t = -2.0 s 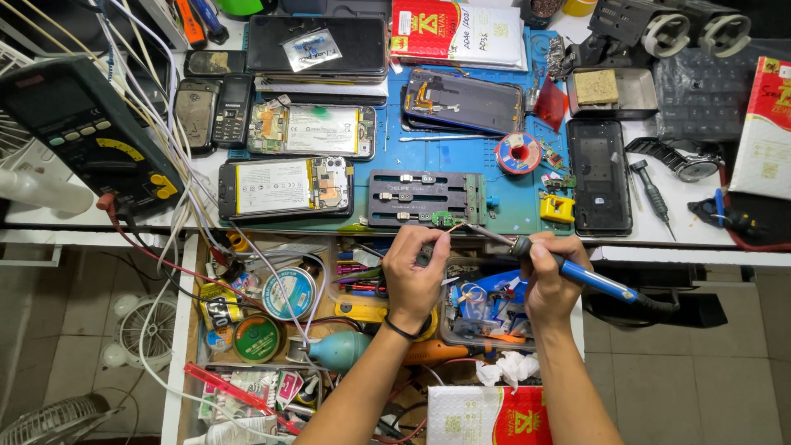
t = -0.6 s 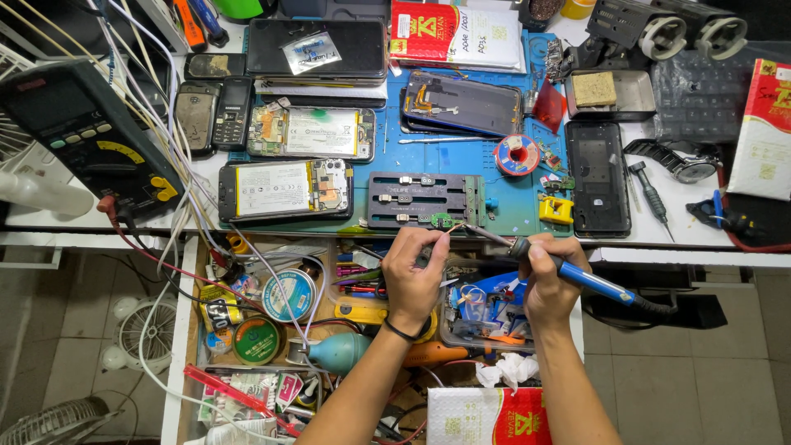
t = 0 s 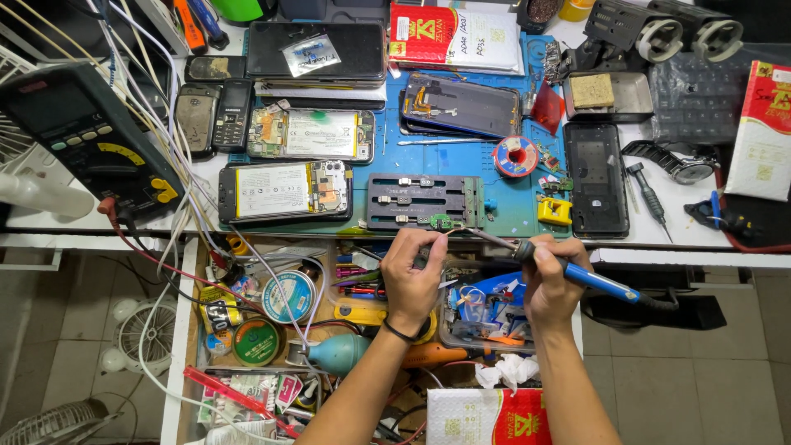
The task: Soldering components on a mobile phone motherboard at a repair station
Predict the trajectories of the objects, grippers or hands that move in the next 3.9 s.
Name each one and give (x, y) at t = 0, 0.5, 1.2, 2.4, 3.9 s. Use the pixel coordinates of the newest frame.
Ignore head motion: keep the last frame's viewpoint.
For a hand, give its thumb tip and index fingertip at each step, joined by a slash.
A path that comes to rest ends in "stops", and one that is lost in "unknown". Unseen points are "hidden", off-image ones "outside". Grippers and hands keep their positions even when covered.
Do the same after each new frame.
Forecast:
small spool of desoldering wick: (424, 256) (424, 256) (425, 256) (420, 257) (434, 276)

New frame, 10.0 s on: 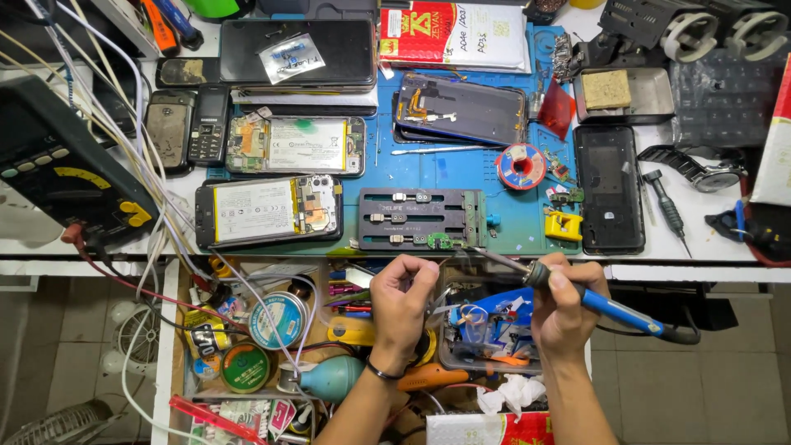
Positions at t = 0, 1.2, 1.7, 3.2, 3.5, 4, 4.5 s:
small spool of desoldering wick: (429, 304) (423, 285) stops
left hand: (438, 265)/(439, 276) (453, 269)/(453, 267) stops
right hand: (553, 274)/(557, 282) (551, 269)/(557, 272) (543, 270)/(547, 275) stops

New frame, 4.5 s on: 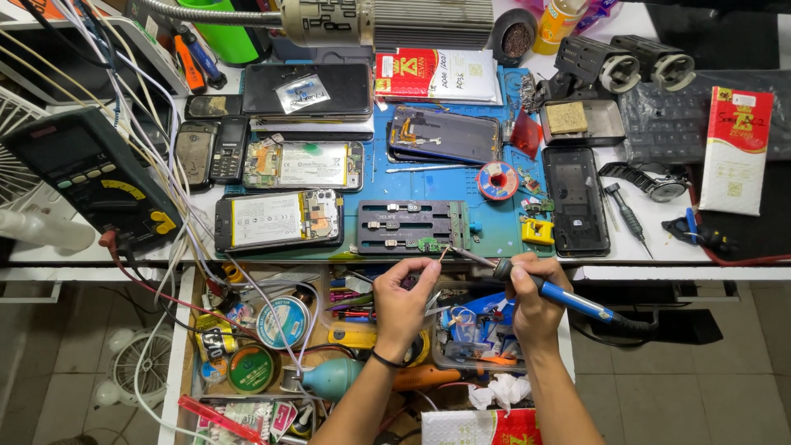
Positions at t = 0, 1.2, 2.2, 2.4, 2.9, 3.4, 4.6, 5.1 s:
small spool of desoldering wick: (413, 279) (410, 279) hidden hidden hidden (423, 284) (435, 302) (436, 301)
left hand: (438, 265)/(439, 266) (437, 265)/(438, 265) (516, 410)/(439, 393) (538, 381)/(440, 377) (423, 287)/(420, 320) (446, 262)/(450, 270) (452, 268)/(457, 275) (454, 268)/(459, 275)

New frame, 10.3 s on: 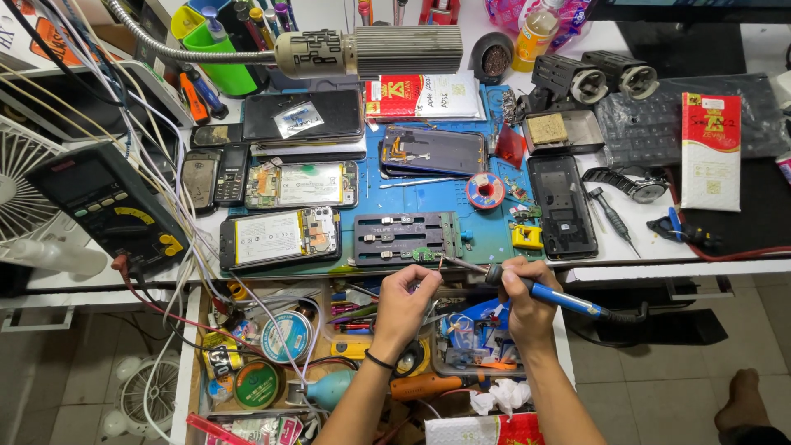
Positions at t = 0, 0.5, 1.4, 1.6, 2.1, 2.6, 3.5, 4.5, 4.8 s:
blue-handled soldering iron: (539, 290) (540, 291) (539, 290) (538, 290) (539, 290) (538, 290) (554, 286) (553, 284) (546, 280)
small spool of desoldering wick: (428, 311) (428, 311) (428, 312) (428, 312) (428, 311) (428, 310) (431, 320) outside outside
left hand: (439, 277)/(443, 284) (440, 277)/(442, 287) (440, 275)/(445, 282) (440, 275)/(445, 282) (440, 275)/(444, 282) (440, 274)/(444, 279) (443, 284)/(430, 304) outside (178, 375)/outside
right hand: (505, 271)/(508, 278) (506, 271)/(509, 278) (506, 271)/(509, 276) (504, 270)/(506, 277) (505, 270)/(508, 277) (504, 270)/(507, 276) (525, 267)/(528, 276) (523, 263)/(528, 272) (519, 262)/(523, 272)

